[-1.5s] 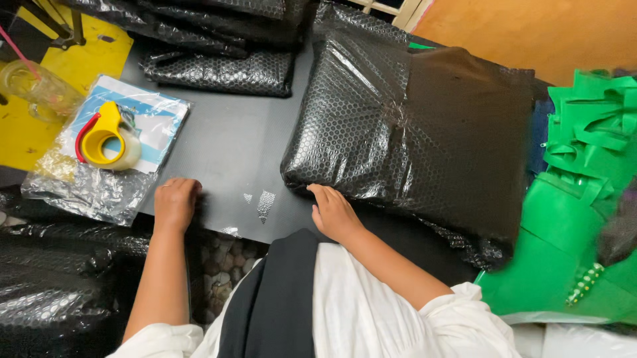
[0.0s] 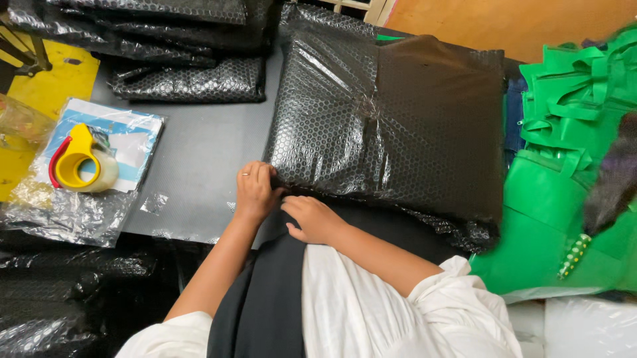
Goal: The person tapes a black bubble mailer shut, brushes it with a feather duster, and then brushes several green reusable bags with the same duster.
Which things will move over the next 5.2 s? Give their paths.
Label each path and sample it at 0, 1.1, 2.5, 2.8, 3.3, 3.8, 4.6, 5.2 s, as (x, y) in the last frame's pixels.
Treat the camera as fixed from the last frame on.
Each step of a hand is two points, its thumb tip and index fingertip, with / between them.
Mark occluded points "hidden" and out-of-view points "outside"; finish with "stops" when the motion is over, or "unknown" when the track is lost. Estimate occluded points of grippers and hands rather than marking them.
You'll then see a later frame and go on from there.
large black bubble mailer package: (388, 124) (385, 124) (359, 119) (369, 121) (366, 125) (380, 127) (385, 123) (377, 123)
left hand: (281, 193)/(273, 175) (284, 172)/(262, 154) (421, 233)/(436, 229) (416, 240)/(441, 235) (434, 249)/(438, 247) (473, 247)/(469, 244) (480, 226)/(480, 226) (474, 221)/(469, 222)
right hand: (286, 223)/(280, 206) (293, 217)/(282, 183) (455, 238)/(468, 234) (448, 253)/(474, 247) (435, 252)/(448, 233) (449, 238)/(449, 237) (475, 225)/(493, 223) (477, 223)/(487, 213)

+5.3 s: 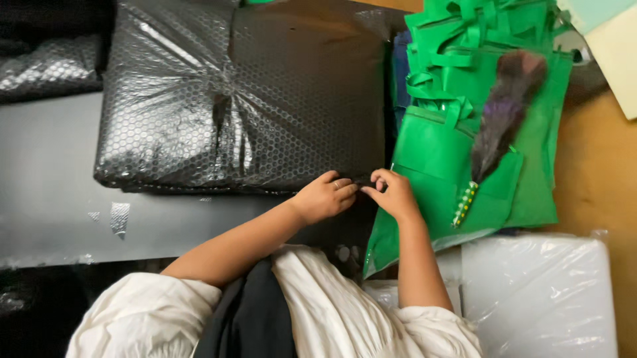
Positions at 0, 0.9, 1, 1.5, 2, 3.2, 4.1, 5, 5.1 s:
large black bubble mailer package: (244, 96) (275, 96) (276, 95) (278, 97) (278, 99) (240, 97) stops
left hand: (352, 198)/(353, 196) outside outside outside outside (346, 212)/(352, 194) (346, 214)/(358, 184) (355, 187)/(355, 171) (354, 186)/(355, 170)
right hand: (366, 192)/(372, 182) (378, 185)/(385, 178) (377, 185)/(384, 179) (378, 187)/(384, 180) (377, 187)/(384, 181) (363, 186)/(370, 177) (363, 187)/(370, 178) (357, 195)/(370, 180) (358, 188)/(370, 180)

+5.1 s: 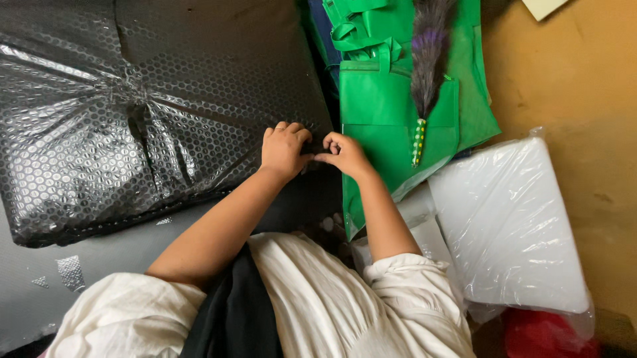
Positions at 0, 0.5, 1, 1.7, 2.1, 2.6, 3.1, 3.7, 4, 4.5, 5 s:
large black bubble mailer package: (154, 103) (155, 103) (153, 102) (158, 99) (168, 102) (190, 105) (180, 105) (161, 87) (171, 87) (165, 97) (164, 98)
green reusable bag with clear panel: (398, 134) (398, 134) (398, 134) (398, 134) (398, 134) (398, 134) (411, 155) (400, 171) (403, 151) (422, 88) (425, 109)
feather duster: (428, 62) (428, 62) (428, 62) (428, 62) (428, 62) (428, 62) (431, 106) (426, 93) (443, 79) outside (426, 4)
left hand: (311, 158)/(307, 143) (310, 159)/(307, 142) (309, 159)/(308, 142) (158, 158)/(138, 143) (150, 190)/(140, 194) (98, 144)/(47, 152) (194, 210)/(156, 204) (188, 209)/(157, 191) (186, 212)/(159, 194) (182, 218)/(174, 211) (182, 218)/(153, 213)
right hand: (316, 159)/(324, 148) (312, 168)/(326, 148) (308, 166)/(325, 149) (331, 136)/(340, 128) (315, 113)/(316, 98) (291, 189)/(312, 183) (364, 99)/(399, 72) (416, 141)/(419, 120) (423, 120)/(435, 121) outside/(469, 10) (428, 36)/(440, 24)

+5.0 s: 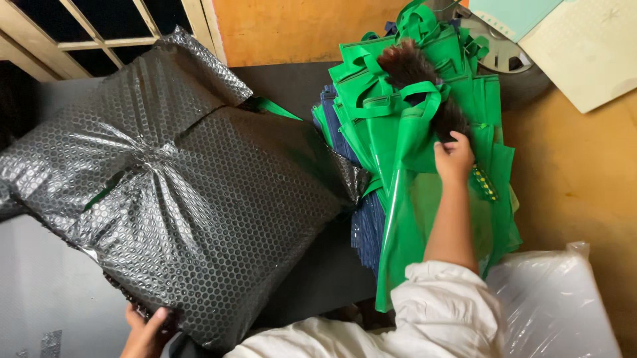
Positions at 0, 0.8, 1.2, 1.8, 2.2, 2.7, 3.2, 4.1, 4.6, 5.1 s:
large black bubble mailer package: (174, 187) (179, 195) (176, 203) (147, 215) (149, 212) (159, 229) (167, 229) (162, 227) (169, 230) (168, 227)
left hand: (161, 309)/(138, 297) (122, 276)/(80, 246) (38, 236)/(16, 224) (153, 330)/(91, 323) (137, 327)/(91, 312) (52, 301)/(2, 288) (158, 300)/(129, 280) (99, 261)/(109, 248) (162, 320)/(158, 275) (192, 296)/(203, 270)
right hand: (438, 143)/(452, 133) (281, 228)/(295, 223) (215, 296)/(242, 287) (249, 148)/(256, 122) (239, 182)/(255, 155) (229, 270)/(260, 224) (228, 296)/(239, 280) (211, 334)/(211, 335) (226, 225)/(226, 223) (247, 300)/(251, 259)

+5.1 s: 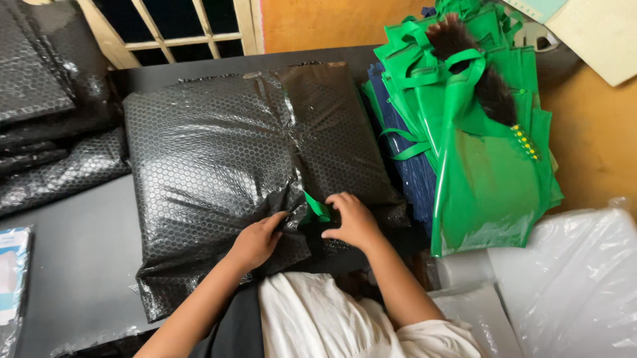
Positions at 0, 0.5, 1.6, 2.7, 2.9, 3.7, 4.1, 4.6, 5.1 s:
left hand: (280, 234)/(287, 213) (302, 237)/(302, 198) (299, 237)/(301, 219) (284, 262)/(286, 230) (282, 250)/(286, 231) (289, 254)/(294, 239) (284, 239)/(295, 220) (283, 245)/(293, 221) (283, 218)/(278, 203)
right hand: (326, 237)/(328, 202) (372, 187)/(364, 180) (313, 227)/(314, 229) (314, 236)/(308, 232) (309, 256)/(312, 227) (322, 238)/(310, 222) (319, 241)/(311, 228) (313, 225)/(309, 226) (310, 215)/(319, 204)

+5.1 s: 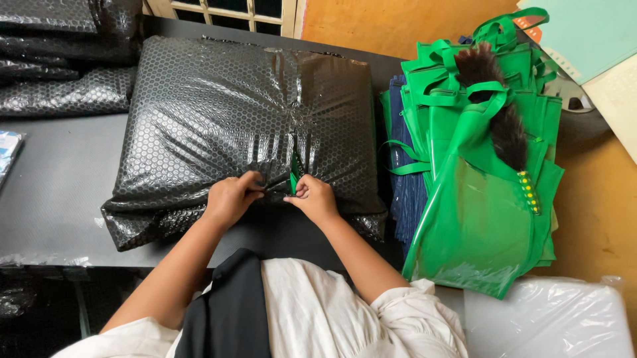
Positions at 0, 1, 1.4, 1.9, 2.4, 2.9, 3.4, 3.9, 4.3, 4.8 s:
left hand: (261, 195)/(259, 179) (266, 195)/(282, 186) (269, 197)/(280, 188) (264, 203)/(277, 200) (266, 201)/(281, 197) (274, 200)/(281, 192) (275, 199)/(278, 190) (275, 193)/(278, 187) (130, 219)/(133, 205) (71, 277)/(85, 273)
right hand: (288, 199)/(300, 190) (289, 188)/(288, 185) (291, 191)/(288, 189) (284, 199)/(285, 186) (279, 211)/(288, 198) (288, 199)/(290, 194) (289, 198)/(298, 189) (269, 215)/(269, 199) (271, 211)/(265, 190) (275, 214)/(266, 191)

